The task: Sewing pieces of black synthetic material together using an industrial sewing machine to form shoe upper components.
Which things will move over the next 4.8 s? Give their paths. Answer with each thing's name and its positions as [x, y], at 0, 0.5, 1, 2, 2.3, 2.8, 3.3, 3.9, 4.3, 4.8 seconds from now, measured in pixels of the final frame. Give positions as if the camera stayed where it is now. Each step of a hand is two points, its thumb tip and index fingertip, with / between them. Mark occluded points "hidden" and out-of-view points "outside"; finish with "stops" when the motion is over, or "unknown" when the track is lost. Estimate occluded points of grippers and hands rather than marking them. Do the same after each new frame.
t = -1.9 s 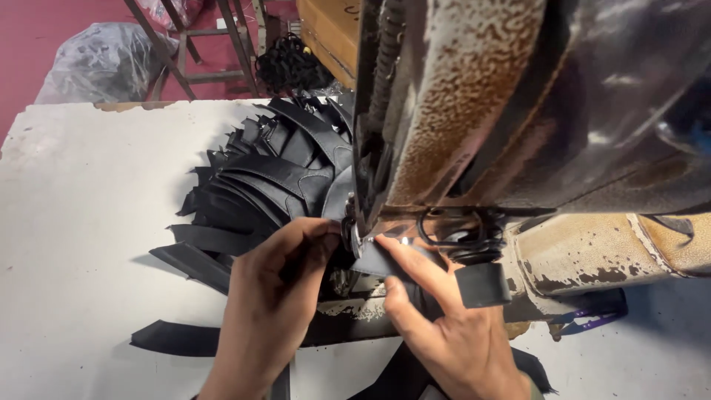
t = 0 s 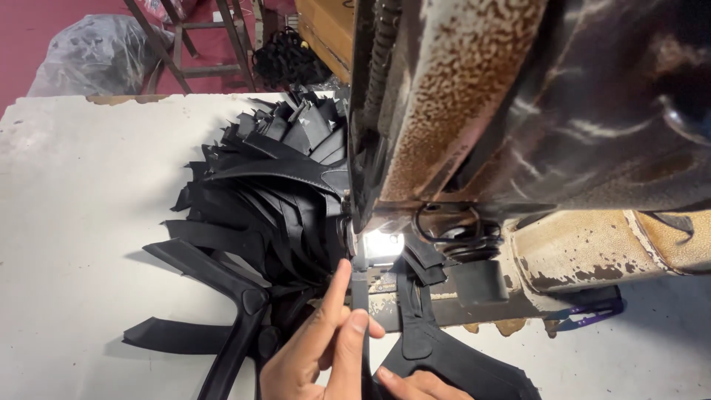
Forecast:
black Y-shaped strap piece: [367, 383] [361, 345] [353, 296] [350, 254] [357, 256] [349, 259] [356, 252] [351, 233] [337, 218] [314, 217]
left hand: [362, 326]/[347, 270] [354, 299]/[345, 256] [336, 306]/[336, 270] [320, 268]/[330, 244] [343, 279]/[339, 261] [326, 242]/[330, 231] [327, 249]/[340, 234] [357, 298]/[346, 260] [350, 284]/[338, 245] [411, 359]/[370, 298]
right hand: [391, 389]/[385, 392] [382, 395]/[380, 342] [372, 361]/[384, 294] [381, 295]/[379, 241] [365, 331]/[367, 273] [358, 336]/[367, 270] [387, 307]/[381, 241] [404, 311]/[382, 265] [412, 332]/[366, 268] [451, 376]/[442, 335]

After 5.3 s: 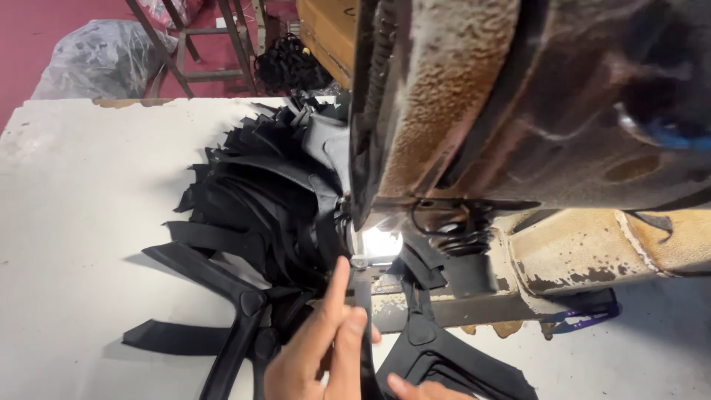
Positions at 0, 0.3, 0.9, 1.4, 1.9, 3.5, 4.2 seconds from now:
black Y-shaped strap piece: [369, 387] [356, 360] [348, 296] [348, 266] [347, 252] [354, 248] [335, 203]
left hand: [364, 323]/[356, 272] [348, 279]/[344, 238] [333, 310]/[328, 270] [324, 265]/[337, 239] [321, 268]/[333, 252] [350, 290]/[345, 248] [366, 303]/[345, 260]
right hand: outside/[398, 368] [399, 393]/[380, 359] [374, 365]/[384, 303] [359, 334]/[379, 277] [382, 298]/[376, 242] [398, 255]/[390, 260] [443, 355]/[443, 321]

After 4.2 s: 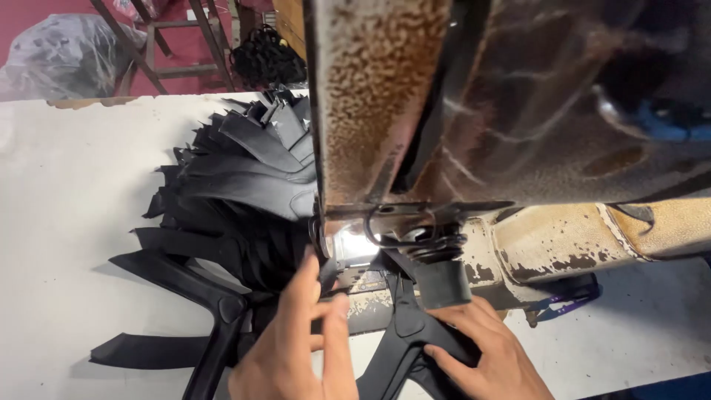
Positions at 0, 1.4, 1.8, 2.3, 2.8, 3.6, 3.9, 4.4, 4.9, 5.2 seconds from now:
black Y-shaped strap piece: [302, 204] [282, 169] [282, 169] [282, 169] [282, 169] [282, 169] [282, 169] [282, 169] hidden hidden
black Y-shaped strap piece: [409, 322] [337, 338] [322, 297] [323, 274] [324, 259] [320, 266] [326, 264] [327, 248] [318, 245] [316, 229]
left hand: [343, 309]/[318, 264] [325, 334]/[318, 288] [309, 309]/[307, 274] [304, 274]/[312, 252] [298, 262]/[316, 233] [293, 262]/[295, 226] [293, 261]/[311, 239] [301, 275]/[316, 252] [332, 288]/[316, 248] [334, 291]/[315, 250]
right hand: [430, 355]/[429, 319] [380, 387]/[367, 340] [351, 363]/[359, 301] [341, 339]/[357, 277] [344, 319]/[349, 254] [367, 328]/[347, 277] [342, 330]/[354, 267] [369, 277]/[365, 240] [385, 325]/[347, 267] [367, 318]/[341, 271]

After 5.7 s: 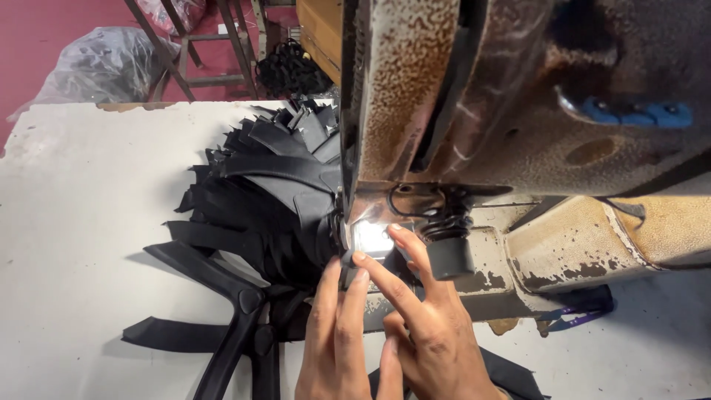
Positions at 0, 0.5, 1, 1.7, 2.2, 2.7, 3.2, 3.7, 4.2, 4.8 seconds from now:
pile of stitched black straps: [267, 189] [269, 178] [271, 159] stops
black Y-shaped strap piece: [250, 300] [239, 281] [215, 270] [205, 242] stops
black Y-shaped strap piece: [263, 339] [254, 327] [246, 307] [226, 289] stops
black Y-shaped strap piece: [315, 204] [330, 160] [328, 157] hidden hidden hidden hidden hidden hidden hidden
black Y-shaped strap piece: hidden [433, 337] [433, 337] [445, 384] outside [358, 334] [354, 305] [348, 268] [352, 252] [353, 245]
left hand: [397, 341]/[365, 279] [334, 284]/[333, 258] [303, 367]/[276, 333] [306, 397]/[301, 377] [352, 339]/[344, 287] [348, 316]/[340, 273] [343, 319]/[341, 276] [329, 270]/[333, 245] [324, 254]/[344, 221] [334, 268]/[330, 251]
right hand: [381, 316]/[360, 264] [441, 395]/[451, 330] [452, 384]/[452, 334] outside/[471, 388] outside/[382, 384] [373, 388]/[385, 327] [372, 367]/[382, 304] [361, 325]/[375, 266] [358, 308]/[374, 248] [363, 312]/[366, 262]

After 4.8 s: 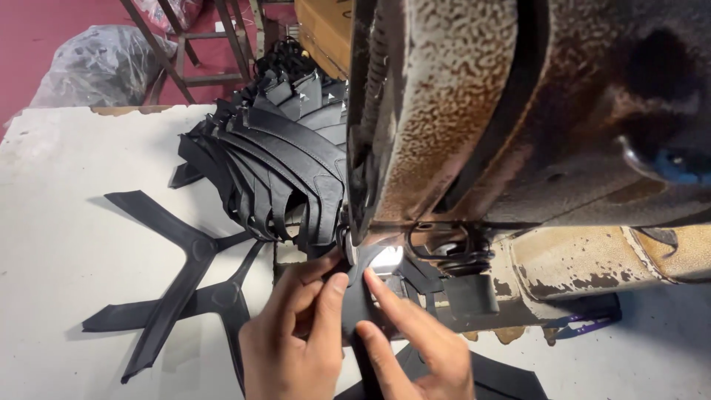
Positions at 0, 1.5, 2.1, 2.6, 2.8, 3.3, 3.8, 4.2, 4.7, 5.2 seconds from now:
black Y-shaped strap piece: [358, 267] [346, 256] [340, 205] [337, 189] stops
black Y-shaped strap piece: [433, 349] [433, 349] [438, 350] [387, 385] [372, 383] [361, 355] [349, 298] [355, 272] [349, 262] [346, 274]
left hand: [337, 289]/[332, 270] [351, 297]/[342, 260] [389, 357]/[350, 310] [378, 351]/[352, 298] [359, 329]/[351, 278] [349, 315]/[340, 268] [331, 310]/[333, 279] [324, 277]/[346, 252] [323, 280]/[331, 259] [320, 271]/[325, 242]
right hand: [368, 335]/[371, 283] [445, 338]/[442, 316] [453, 382]/[453, 336] [425, 384]/[424, 385] outside/[384, 382] outside/[380, 345] [371, 357]/[384, 294] [363, 331]/[381, 273] [378, 293]/[389, 260] [374, 329]/[370, 281]

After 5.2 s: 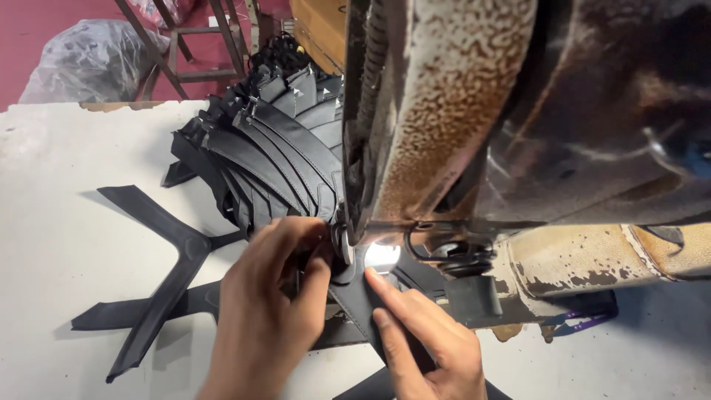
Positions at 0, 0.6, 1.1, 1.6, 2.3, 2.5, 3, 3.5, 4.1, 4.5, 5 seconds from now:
black Y-shaped strap piece: [344, 270] [345, 258] [342, 253] [338, 220] [330, 179] stops
black Y-shaped strap piece: [435, 346] [435, 346] [435, 346] [432, 356] [382, 385] [364, 382] [355, 343] [343, 286] [345, 266] stops
left hand: [318, 268]/[323, 237] [324, 280]/[338, 259] [342, 296]/[337, 260] [350, 296]/[333, 257] [370, 346]/[369, 324] [349, 321]/[344, 276] [340, 330]/[332, 288] [320, 293]/[329, 262] [313, 279]/[330, 256] [332, 293]/[329, 264] [313, 272]/[334, 248]
right hand: [373, 326]/[369, 278] [388, 297]/[388, 257] [415, 268]/[413, 260] [438, 380]/[444, 329] [397, 396]/outside [387, 393]/[374, 376] [372, 391]/[375, 336] [362, 347]/[377, 282] [371, 305]/[372, 255] [370, 330]/[367, 284] [371, 317]/[374, 256]

